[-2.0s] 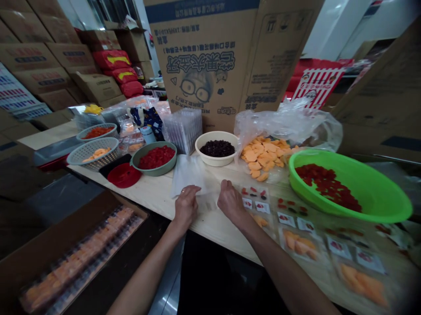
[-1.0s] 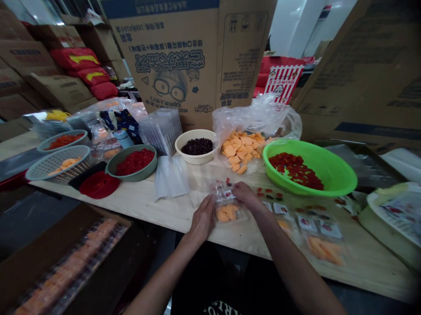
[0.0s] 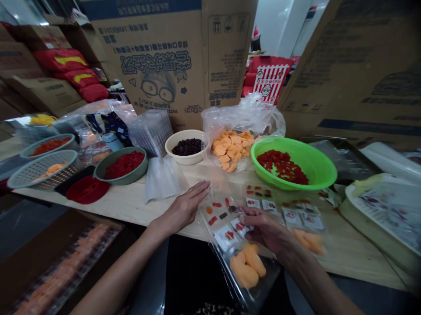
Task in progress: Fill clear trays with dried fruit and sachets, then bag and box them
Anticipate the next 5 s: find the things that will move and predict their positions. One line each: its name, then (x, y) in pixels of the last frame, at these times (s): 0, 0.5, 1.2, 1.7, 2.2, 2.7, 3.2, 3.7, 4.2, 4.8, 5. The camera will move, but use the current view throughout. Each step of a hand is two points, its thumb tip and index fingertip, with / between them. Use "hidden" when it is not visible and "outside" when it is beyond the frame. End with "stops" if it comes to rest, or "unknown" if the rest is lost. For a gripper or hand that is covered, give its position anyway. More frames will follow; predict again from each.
clear tray of dried fruit and sachets: (236, 245) (223, 220) (213, 199) (216, 191) (217, 188) stops
clear tray of dried fruit and sachets: (262, 203) (262, 203) (262, 203) (262, 203) (262, 203) (253, 207) (266, 224) (212, 233) (186, 244) (187, 232) (190, 237)
clear plastic bag: (216, 191) (216, 200) (213, 197) (216, 194) (217, 191) (212, 189) stops
clear plastic bag: hidden hidden hidden hidden hidden hidden (172, 181) (176, 186) (189, 203) (176, 206) (178, 210)
left hand: (194, 202)/(212, 188) (201, 226)/(217, 209) (215, 230)/(210, 209) (216, 215)/(222, 217) (211, 212)/(220, 207) (250, 243)/(260, 228) (190, 206)/(185, 203) (178, 206)/(181, 204) (179, 205)/(182, 203) (163, 208)/(170, 206) (164, 209)/(174, 198)
right hand: (239, 222)/(234, 213) (232, 209)/(232, 191) (215, 215)/(207, 209) (237, 220)/(225, 216) (274, 204)/(285, 204) (265, 204)/(271, 200) (271, 214)/(272, 209) (219, 217)/(217, 211) (188, 225)/(181, 206) (192, 218)/(188, 210) (194, 220)/(189, 215)

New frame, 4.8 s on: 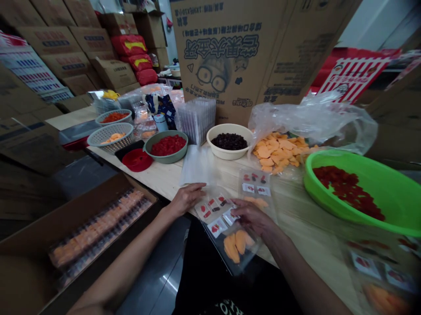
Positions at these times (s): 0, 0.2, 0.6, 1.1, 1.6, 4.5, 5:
clear tray of dried fruit and sachets: (226, 227) (229, 233) (232, 223) (219, 215) (217, 219) (310, 227) (305, 224)
clear plastic bag: (212, 197) (216, 202) (225, 200) (215, 199) (214, 211) (314, 232) (309, 231)
left hand: (200, 195)/(206, 195) (202, 197)/(213, 189) (205, 203)/(220, 193) (209, 229)/(216, 199) (216, 251)/(216, 205) (317, 271)/(327, 259) (204, 177)/(201, 173)
right hand: (230, 214)/(223, 204) (232, 218)/(225, 210) (240, 207)/(238, 194) (227, 203)/(227, 190) (212, 195)/(210, 192) unknown

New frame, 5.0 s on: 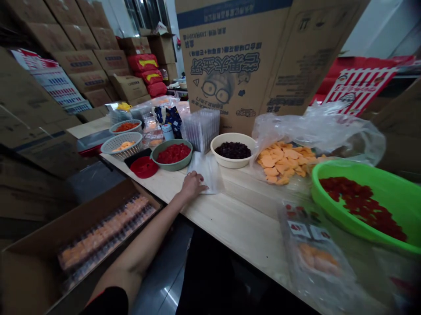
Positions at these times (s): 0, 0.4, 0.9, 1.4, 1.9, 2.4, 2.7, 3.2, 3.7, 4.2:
clear tray of dried fruit and sachets: hidden (258, 254) (230, 243) (231, 249) (230, 247) (239, 248) (241, 238) (240, 225) (240, 226) (233, 217)
clear plastic bag: (207, 173) (217, 179) (220, 189) (220, 192) (221, 203) (226, 206) (230, 202) (237, 202) (235, 206) (231, 211)
left hand: (206, 185)/(203, 181) (214, 188)/(215, 189) (214, 197)/(218, 199) (210, 195)/(215, 196) (210, 201)/(221, 195) (210, 209)/(226, 198) (212, 214)/(229, 205) (229, 212)/(233, 198) (244, 263)/(246, 217) (235, 244)/(230, 211)

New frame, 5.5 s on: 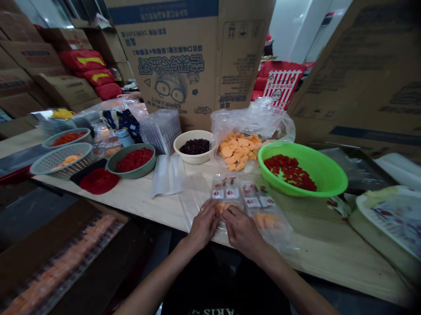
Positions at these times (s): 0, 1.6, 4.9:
clear tray of dried fruit and sachets: (225, 196) hidden outside
clear plastic bag: (225, 199) hidden outside

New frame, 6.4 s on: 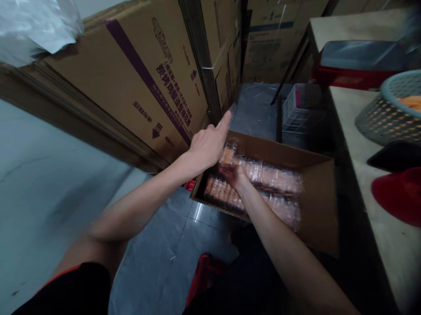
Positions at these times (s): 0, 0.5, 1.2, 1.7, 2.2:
left hand: (218, 142)/(226, 113) (203, 176)/(220, 153) (210, 194)/(212, 184) (230, 163)/(232, 156) (225, 163)/(228, 153)
right hand: (226, 164)/(227, 163) (217, 180)/(217, 181) (220, 201)/(213, 197) (234, 204)/(225, 199) (236, 202)/(227, 197)

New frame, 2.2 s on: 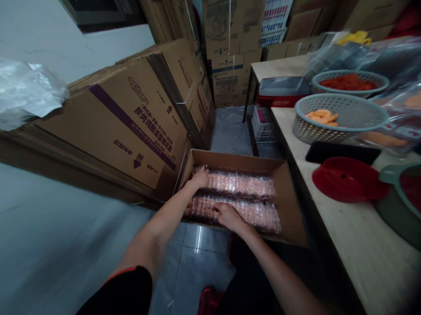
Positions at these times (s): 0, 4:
right hand: (220, 215)/(211, 212) (274, 288)/(256, 272)

